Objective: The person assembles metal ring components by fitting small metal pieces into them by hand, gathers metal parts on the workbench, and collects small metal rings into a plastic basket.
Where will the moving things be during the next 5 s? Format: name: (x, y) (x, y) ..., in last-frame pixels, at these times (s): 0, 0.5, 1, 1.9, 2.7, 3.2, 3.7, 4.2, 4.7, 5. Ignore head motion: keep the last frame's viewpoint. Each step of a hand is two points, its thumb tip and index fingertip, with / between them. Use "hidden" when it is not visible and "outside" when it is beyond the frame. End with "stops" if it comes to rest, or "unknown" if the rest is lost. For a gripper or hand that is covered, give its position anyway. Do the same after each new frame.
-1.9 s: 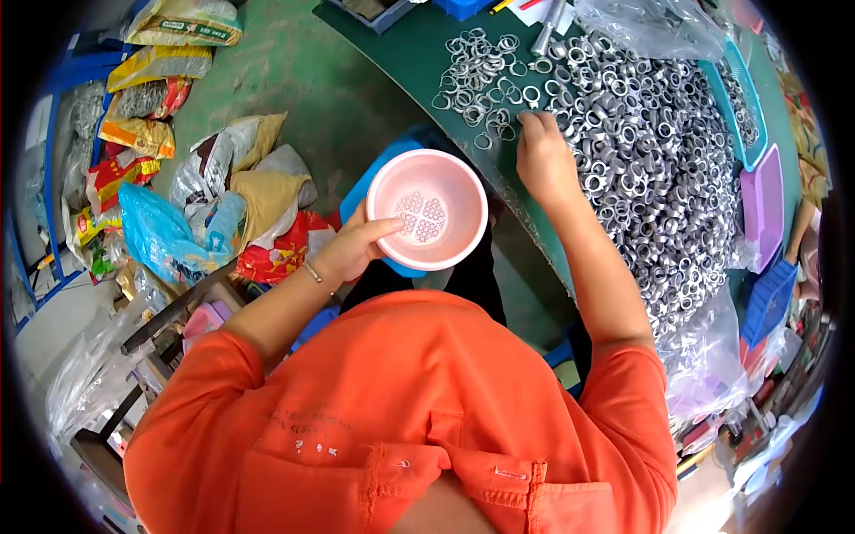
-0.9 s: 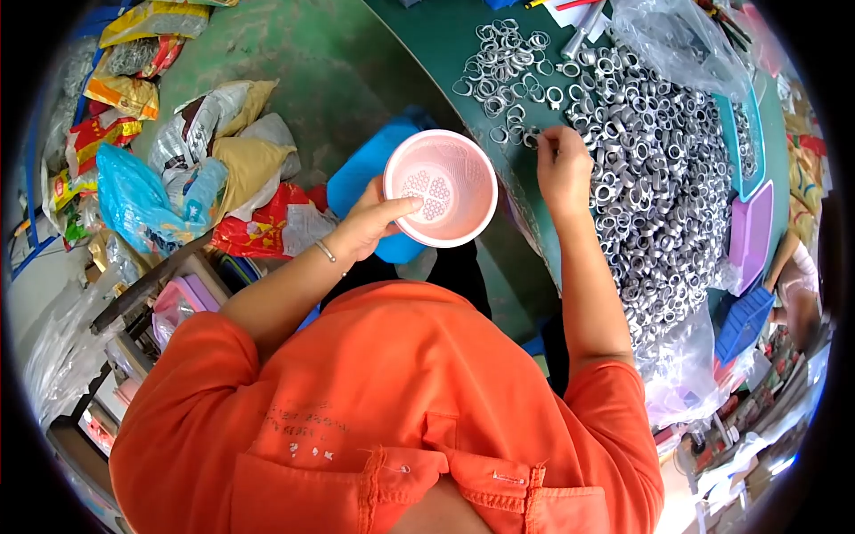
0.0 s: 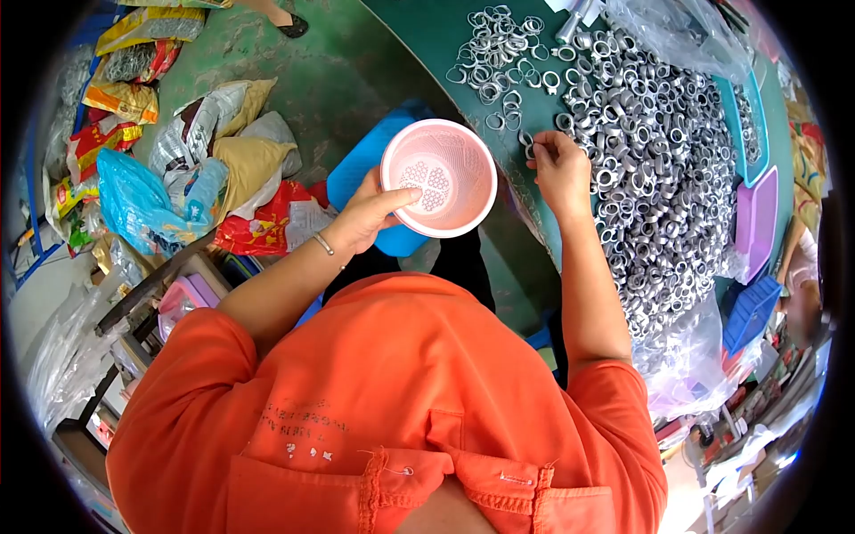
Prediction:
silver metal ring: (529, 148) (529, 149) (527, 161) (522, 149) (533, 139) (524, 137) (526, 137) (534, 144) (509, 154) (520, 115)
left hand: (419, 191)/(413, 165) (420, 190)/(415, 163) (420, 191)/(416, 163) (423, 191)/(417, 160) (422, 189)/(406, 159) (423, 184)/(403, 157) (422, 182)/(402, 157) (424, 185)/(401, 155) (425, 182)/(399, 154) (416, 180)/(394, 151)
right hand: (539, 148)/(537, 142) (541, 149)/(540, 139) (548, 139)/(548, 134) (530, 151)/(530, 141) (542, 138)/(546, 136) (535, 135)/(536, 123) (532, 138)/(534, 129) (531, 141)/(525, 132) (511, 152)/(507, 141) (527, 119)/(524, 104)

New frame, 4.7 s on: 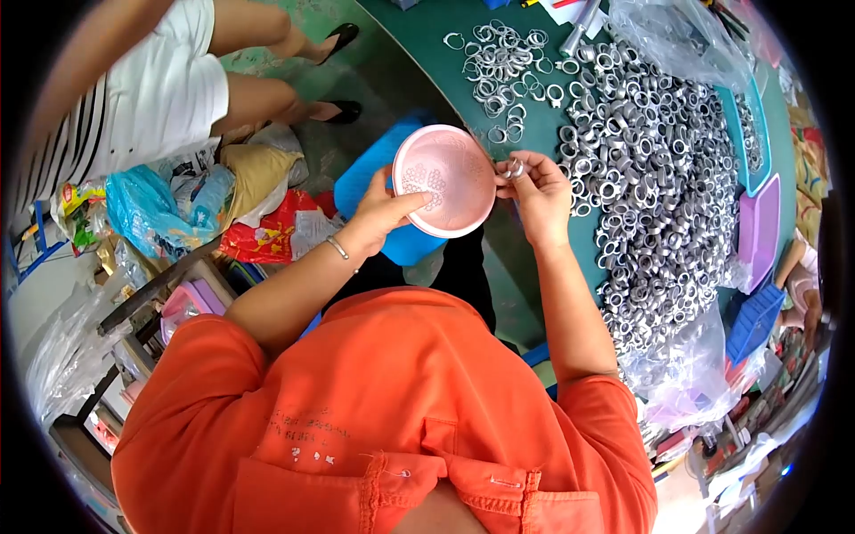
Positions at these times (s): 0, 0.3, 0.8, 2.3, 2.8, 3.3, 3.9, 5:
pink round plastic basket: (444, 180) (436, 179) (420, 178) (283, 185) (297, 185) (297, 200) (299, 201) (299, 191)
silver metal ring: (513, 167) (524, 128) (534, 115) outside outside outside outside outside
left hand: (430, 194)/(405, 166) (421, 192)/(399, 163) (402, 195)/(385, 166) (264, 230)/(265, 179) (272, 228)/(269, 179) (275, 242)/(273, 188) (280, 240)/(276, 195) (280, 239)/(271, 184)
right hand: (515, 165)/(511, 154) (531, 132)/(528, 117) (534, 120)/(536, 105) outside outside outside outside unknown

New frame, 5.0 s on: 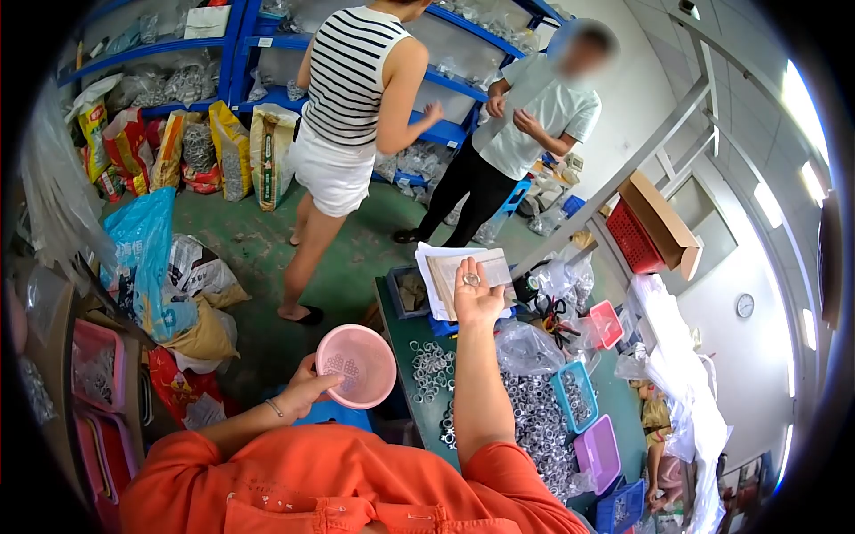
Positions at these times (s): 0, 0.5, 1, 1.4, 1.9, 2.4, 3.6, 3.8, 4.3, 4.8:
silver metal ring: (472, 279) (477, 311) (460, 399) (450, 414) (446, 406) hidden hidden hidden hidden hidden
left hand: (342, 378)/(326, 355) (341, 378)/(329, 356) (346, 379)/(341, 360) (345, 376)/(338, 364) (338, 376)/(329, 364) (338, 378)/(330, 364) (346, 380)/(336, 364) stops
right hand: (505, 283)/(477, 261) (494, 309)/(480, 297) (472, 394)/(466, 385) (474, 410)/(455, 400) (471, 402)/(450, 395) (479, 396)/(458, 386) (417, 426)/(415, 422) stops

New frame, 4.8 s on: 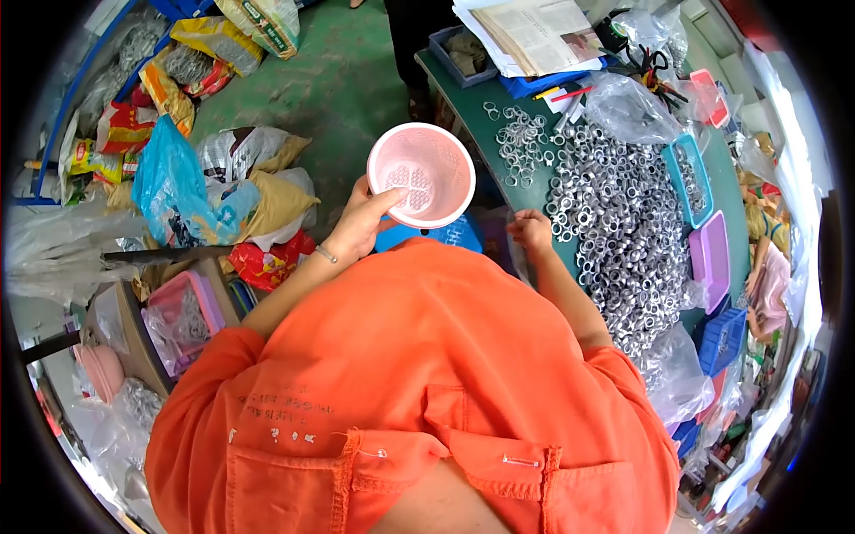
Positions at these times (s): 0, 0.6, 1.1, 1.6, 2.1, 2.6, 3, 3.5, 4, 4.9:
pink round plastic basket: (421, 175) (420, 173) (419, 176) (420, 176) (418, 175) (424, 180) (422, 198) (419, 205) (423, 201) (426, 200)
left hand: (402, 188)/(395, 170) (402, 186)/(392, 169) (402, 188)/(392, 172) (402, 189)/(391, 174) (400, 190)/(390, 171) (405, 194)/(394, 179) (408, 205)/(394, 194) (406, 214)/(393, 202) (408, 209)/(393, 196) (410, 208)/(397, 194)
right hand: (518, 219)/(515, 215) (519, 220)/(515, 216) (518, 218)/(514, 216) (519, 220)/(514, 216) (520, 219)/(514, 215) (518, 219)/(515, 214) (515, 190)/(543, 178) (522, 182)/(531, 171) (527, 172)/(529, 171) (545, 158)/(543, 157)

